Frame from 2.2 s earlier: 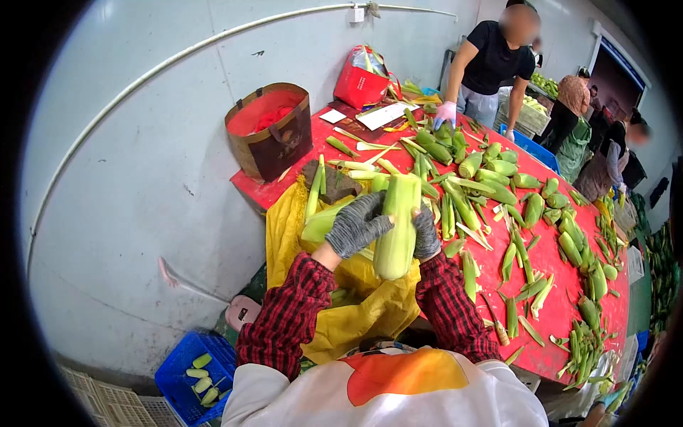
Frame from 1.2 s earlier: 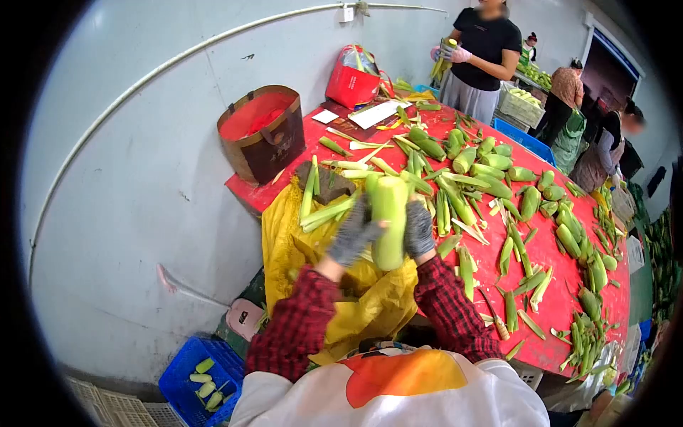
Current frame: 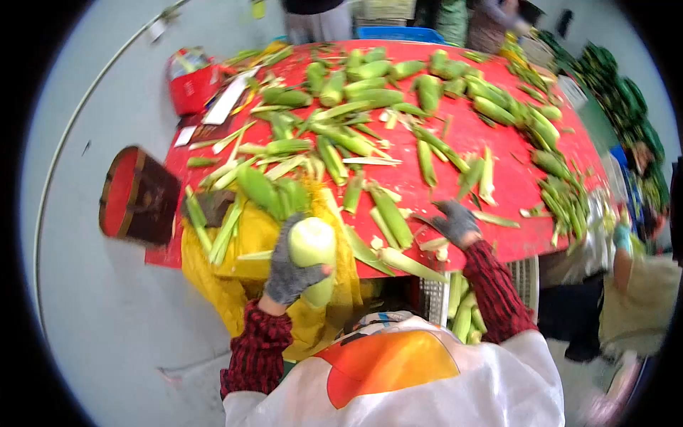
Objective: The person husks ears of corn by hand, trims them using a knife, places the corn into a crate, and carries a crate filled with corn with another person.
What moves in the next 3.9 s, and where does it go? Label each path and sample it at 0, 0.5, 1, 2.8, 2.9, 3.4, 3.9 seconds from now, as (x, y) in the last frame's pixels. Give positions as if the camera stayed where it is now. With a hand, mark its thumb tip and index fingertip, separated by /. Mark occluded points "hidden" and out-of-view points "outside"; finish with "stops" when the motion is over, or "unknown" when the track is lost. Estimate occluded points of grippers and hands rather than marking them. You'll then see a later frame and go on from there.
pale green ear of corn: (313, 256) (336, 267) (319, 295) hidden hidden hidden hidden
curved knife with wooden handle: (431, 224) (396, 245) (328, 277) hidden hidden hidden (439, 105)
large green ear of corn: (429, 94) (429, 94) (429, 94) (429, 94) (429, 94) (431, 89) (387, 126)
left hand: (332, 269)/(301, 218) (354, 277)/(336, 236) (336, 308)/(315, 271) (407, 228)/(413, 226) (406, 220)/(409, 218) (342, 201)/(336, 201) (377, 149)/(376, 108)
right hand: (431, 218)/(435, 210) (403, 244)/(399, 228) (353, 284)/(345, 266) (491, 333)/(497, 337) (511, 300)/(514, 301) (428, 103)/(440, 105) (440, 116)/(424, 130)

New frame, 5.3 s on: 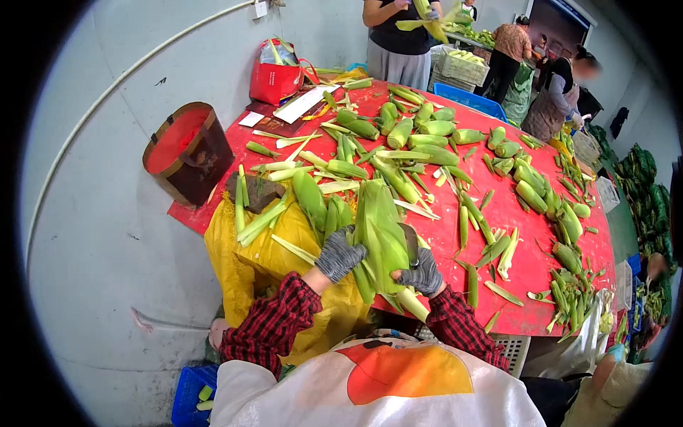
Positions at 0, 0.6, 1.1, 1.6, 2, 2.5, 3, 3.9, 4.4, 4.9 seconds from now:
curved knife with wooden handle: (411, 246) (439, 228) (459, 214) (417, 230) (409, 202) (387, 251) (466, 275) (462, 254) (462, 249) (504, 253)
large green ear of corn: (382, 237) (400, 243) (431, 222) (383, 252) (333, 259) (332, 267) (422, 320) (424, 297) (427, 281) (464, 257)
left hand: (368, 249)/(370, 233) (374, 257)/(377, 240) (337, 215)/(318, 186) (386, 265)/(376, 226) (314, 250)/(345, 232) (356, 284)/(343, 242) (403, 313)/(416, 277) (404, 285)/(410, 262) (409, 252)/(412, 249) (353, 264)/(361, 253)
right hand: (396, 276)/(393, 238) (402, 259)/(399, 240) (440, 228)/(428, 215) (401, 262)/(395, 232) (398, 231)/(396, 223) (362, 291)/(369, 227) (433, 298)/(439, 275) (432, 279)/(438, 262) (437, 270)/(447, 248) (487, 248)/(485, 244)

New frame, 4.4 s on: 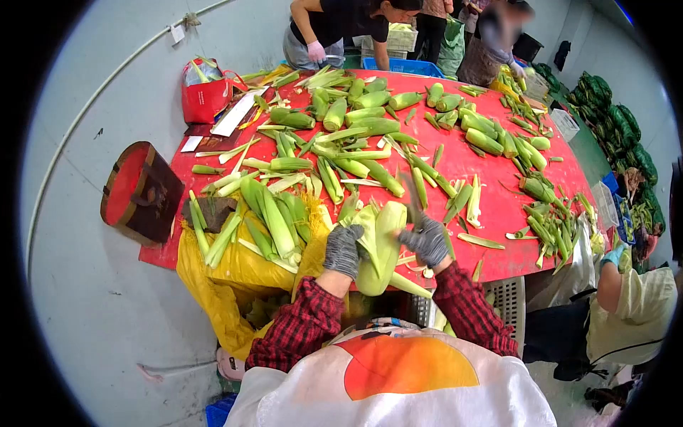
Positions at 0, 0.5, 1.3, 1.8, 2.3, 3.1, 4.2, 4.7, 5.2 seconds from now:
curved knife with wooden handle: (414, 207) (464, 200) (403, 180) (383, 179) (449, 156) (348, 142) (502, 197) (502, 161) (501, 135)
large green ear of corn: (381, 249) (414, 213) (384, 237) (367, 220) (392, 175) (305, 196) hidden hidden hidden
left hand: (363, 225)/(366, 222) (311, 253)/(316, 240) (366, 228)/(369, 207) (347, 215)/(347, 201) (252, 227)/(250, 216) (297, 247)/(287, 216) (288, 286)/(284, 285) unknown
right hand: (394, 236)/(400, 210) (443, 200)/(441, 197) (394, 247)/(378, 205) (361, 208)/(368, 182) (427, 152)/(419, 150) (322, 155)/(321, 161) (496, 198)/(490, 195) unknown

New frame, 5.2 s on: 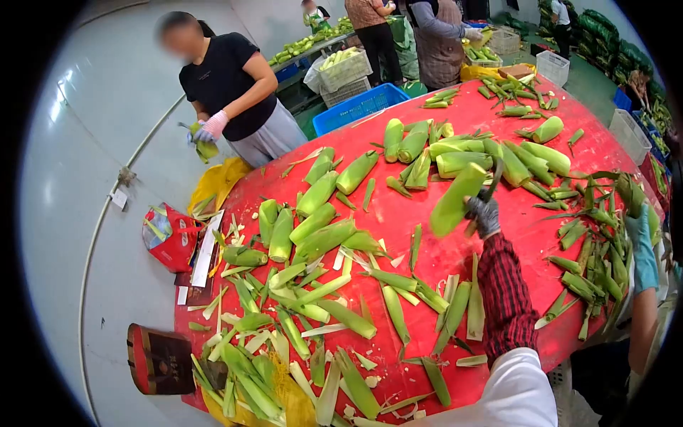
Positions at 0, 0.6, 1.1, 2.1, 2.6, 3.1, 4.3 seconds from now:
curved knife with wooden handle: (491, 189) (307, 414) outside (358, 391) outside outside (282, 415)
green ear of corn: (457, 200) (303, 424) outside (322, 395) outside outside outside
left hand: (239, 423)/(232, 417) outside/(283, 411) outside/(284, 425) (240, 413)/(233, 403) outside outside/(256, 426) (278, 425)/(267, 409)
right hand: (466, 204)/(465, 197) outside/(295, 410) outside (325, 401)/(331, 381) outside/(238, 414) outside outside/(281, 408)

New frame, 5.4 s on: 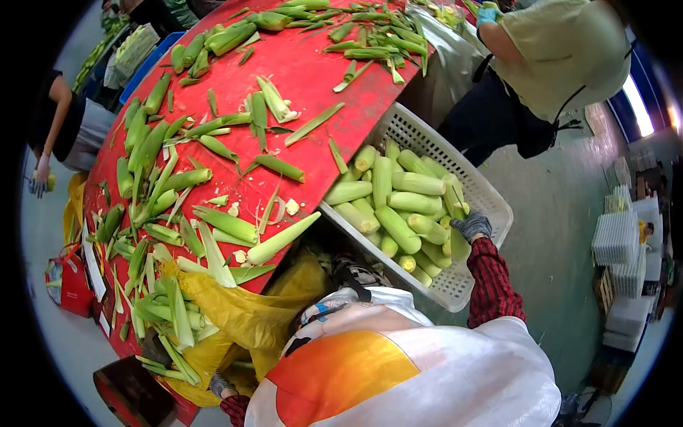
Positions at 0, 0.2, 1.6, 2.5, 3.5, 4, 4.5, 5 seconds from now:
curved knife with wooden handle: hidden hidden (473, 222) hidden hidden hidden (244, 265) (191, 369)
large bunch of loose corn husks: hidden hidden hidden (167, 186) (205, 383) hidden hidden hidden
small bunch of loose corn husks: hidden hidden hidden hidden hidden hidden (201, 245) (239, 378)
left hand: (214, 371)/(221, 373) (219, 376)/(225, 379) (188, 331)/(186, 330) (166, 202)/(155, 205) (235, 367)/(233, 371) (224, 373)/(215, 370) (183, 244)/(177, 236) (229, 388)/(227, 392)
right hand: (453, 222)/(467, 218) (448, 228)/(453, 226) (455, 239)/(454, 244) (168, 167)/(177, 160) (220, 394)/(199, 373) (312, 135)/(333, 117) (204, 256)/(201, 244) (201, 392)/(184, 370)

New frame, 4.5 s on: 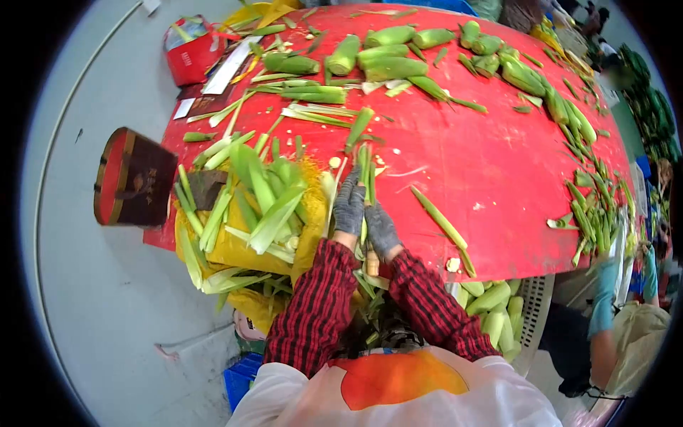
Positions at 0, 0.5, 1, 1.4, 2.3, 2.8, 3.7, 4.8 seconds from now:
curved knife with wooden handle: (370, 248) (232, 264) (366, 216) (366, 216) hidden hidden hidden hidden
small bunch of loose corn husks: (365, 197) (240, 287) (262, 285) (262, 285) hidden hidden hidden hidden
yellow woven sack: (256, 262) (256, 262) (268, 272) (285, 273) outside hidden hidden hidden
left hand: (362, 184)/(360, 169) (224, 284)/(215, 279) (290, 338)/(287, 329) (274, 338)/(272, 334) (497, 399)/(505, 389) (552, 412)/(554, 408) (572, 351)/(567, 350) (612, 273)/(609, 275)
right hand: (358, 208)/(362, 193) (222, 295)/(227, 260) (348, 250)/(364, 225) (408, 396)/(414, 388) outside outside (604, 375)/(604, 375) (643, 277)/(642, 276)

